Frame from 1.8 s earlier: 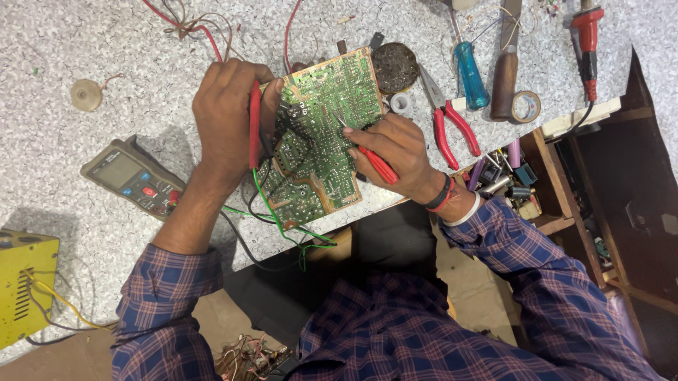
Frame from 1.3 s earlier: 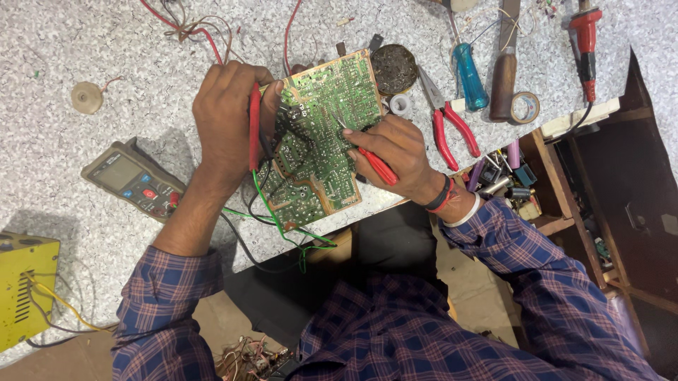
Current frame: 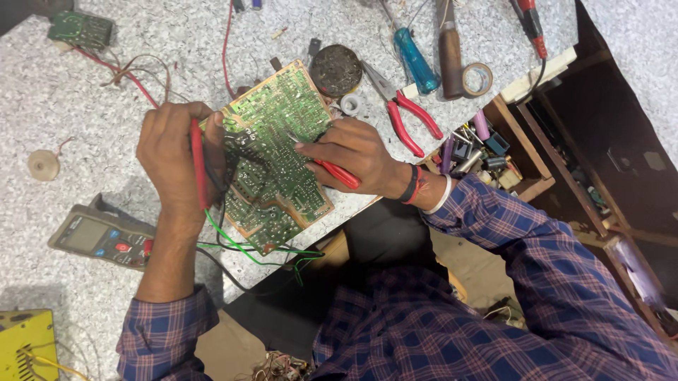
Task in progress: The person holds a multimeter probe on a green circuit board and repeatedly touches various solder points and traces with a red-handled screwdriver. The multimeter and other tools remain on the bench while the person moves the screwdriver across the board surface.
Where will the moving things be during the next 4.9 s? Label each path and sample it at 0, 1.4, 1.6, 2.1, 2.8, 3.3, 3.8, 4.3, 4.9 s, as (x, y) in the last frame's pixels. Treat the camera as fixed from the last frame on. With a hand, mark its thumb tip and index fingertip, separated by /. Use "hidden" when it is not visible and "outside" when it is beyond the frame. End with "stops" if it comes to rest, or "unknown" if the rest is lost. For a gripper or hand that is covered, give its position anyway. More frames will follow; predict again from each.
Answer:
green circuit board: (275, 155) (291, 145) (291, 144) (292, 141) (294, 138) (294, 137) stops
red-handled screwdriver: (326, 165) (349, 149) (352, 150) (352, 146) (350, 143) (350, 145) (350, 143) (348, 142) (344, 142)
red and black multimeter probes: (201, 162) (234, 143) (234, 142) (234, 141) (236, 136) (235, 135) stops
left hand: (218, 114)/(207, 119) (244, 103)/(226, 104) (242, 101)/(227, 97) (243, 98)/(228, 98) (246, 97)/(230, 97) (244, 95)/(227, 95) stops
right hand: (311, 164)/(300, 147) (326, 152)/(320, 135) (330, 146)/(322, 134) (330, 140)/(322, 131) (331, 140)/(322, 127) (329, 142)/(322, 132) stops

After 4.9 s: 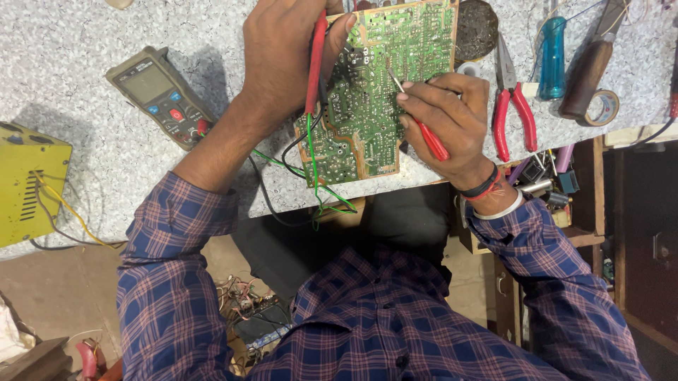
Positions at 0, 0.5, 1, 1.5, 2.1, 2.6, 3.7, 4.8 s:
red-handled screwdriver: (421, 124) (430, 122) (420, 121) (418, 128) (424, 121) (426, 122) (426, 119) (471, 97)
red and black multimeter probes: (317, 62) (318, 62) (326, 87) (340, 119) (343, 114) (344, 107) (330, 85) (334, 83)
left hand: (348, 25)/(330, 19) (348, 26)/(331, 16) (345, 27)/(350, 2) (374, 92)/(391, 77) (384, 79)/(381, 60) (383, 61)/(351, 43) (344, 13)/(342, 5) (355, 34)/(339, 29)
right hand: (404, 112)/(402, 102) (408, 114)/(417, 98) (401, 113)/(412, 100) (398, 115)/(403, 107) (406, 115)/(412, 106) (406, 116)/(413, 105) (411, 108)/(413, 96) (469, 89)/(458, 86)

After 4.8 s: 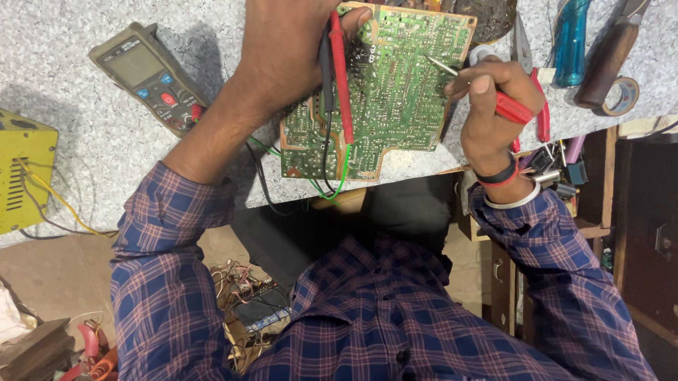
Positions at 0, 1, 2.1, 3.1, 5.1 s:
green circuit board: (376, 93) (377, 92) (377, 84) (383, 80) hidden
red-handled screwdriver: (482, 90) (474, 95) (492, 86) (473, 75) (437, 136)
red and black multimeter probes: (337, 74) (341, 74) (340, 66) (348, 62) hidden
left hand: (361, 21)/(344, 14) (360, 17)/outside (359, 9)/outside (372, 5)/outside unknown
right hand: (480, 82)/(468, 78) (468, 84)/(455, 87) (500, 61)/(482, 78) (454, 72)/(468, 61) (422, 128)/(419, 122)

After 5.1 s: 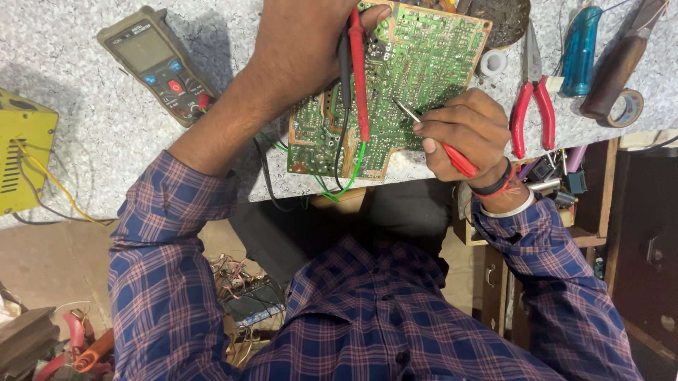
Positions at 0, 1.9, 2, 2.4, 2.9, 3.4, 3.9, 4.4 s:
green circuit board: hidden hidden (385, 90) (385, 89) (391, 82) stops
red-handled screwdriver: (438, 141) (442, 145) (444, 145) (442, 147) (447, 140) (449, 139) (447, 139) (456, 139)
right hand: (423, 132)/(420, 126) (427, 135)/(424, 131) (427, 134)/(425, 132) (426, 138)/(423, 134) (432, 129)/(429, 125) (435, 128)/(433, 125) (433, 127)/(432, 125) (441, 126)/(442, 124)

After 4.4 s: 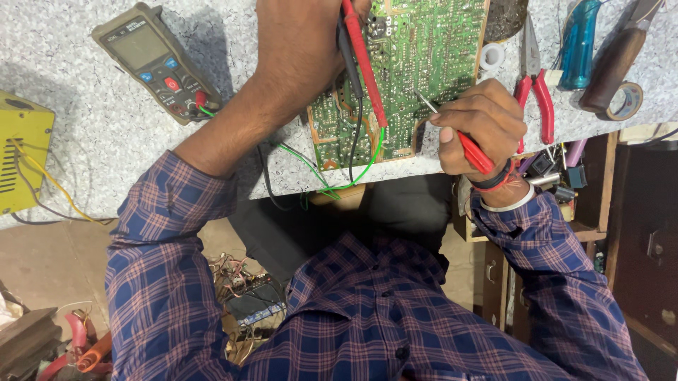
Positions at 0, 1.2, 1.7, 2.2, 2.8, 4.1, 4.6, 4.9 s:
red-handled screwdriver: (456, 132) (435, 105) (426, 104) (421, 103) (407, 105) (403, 103) stops
left hand: (354, 21)/(349, 19) (366, 5)/(353, 5) (360, 15)/(354, 13) (365, 6)/(355, 9) (366, 8)/(358, 6) (358, 18)/(353, 18) (361, 15)/(354, 15) (361, 11)/(354, 15)
right hand: (440, 119)/(441, 117) (426, 100)/(432, 78) (412, 102)/(427, 96) (404, 109)/(416, 91) (379, 159)/(401, 82) (389, 177)/(409, 97) (386, 168)/(409, 91) (385, 168)/(409, 91)

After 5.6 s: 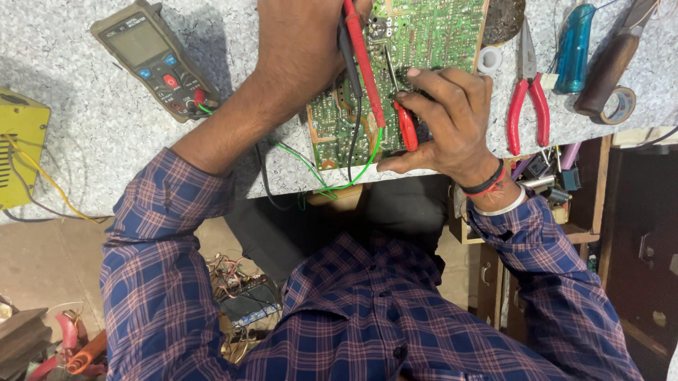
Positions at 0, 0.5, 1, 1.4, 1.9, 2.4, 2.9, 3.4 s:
left hand: (358, 20)/(354, 18) (362, 9)/(354, 12) (358, 18)/(356, 13) (359, 15)/(354, 12) (364, 9)/(357, 8) outside outside outside
right hand: (378, 167)/(407, 98) (365, 166)/(404, 99) (367, 166)/(404, 97) (368, 166)/(406, 95) (366, 166)/(404, 97) (367, 165)/(405, 95) (364, 154)/(401, 91) (365, 149)/(390, 86)

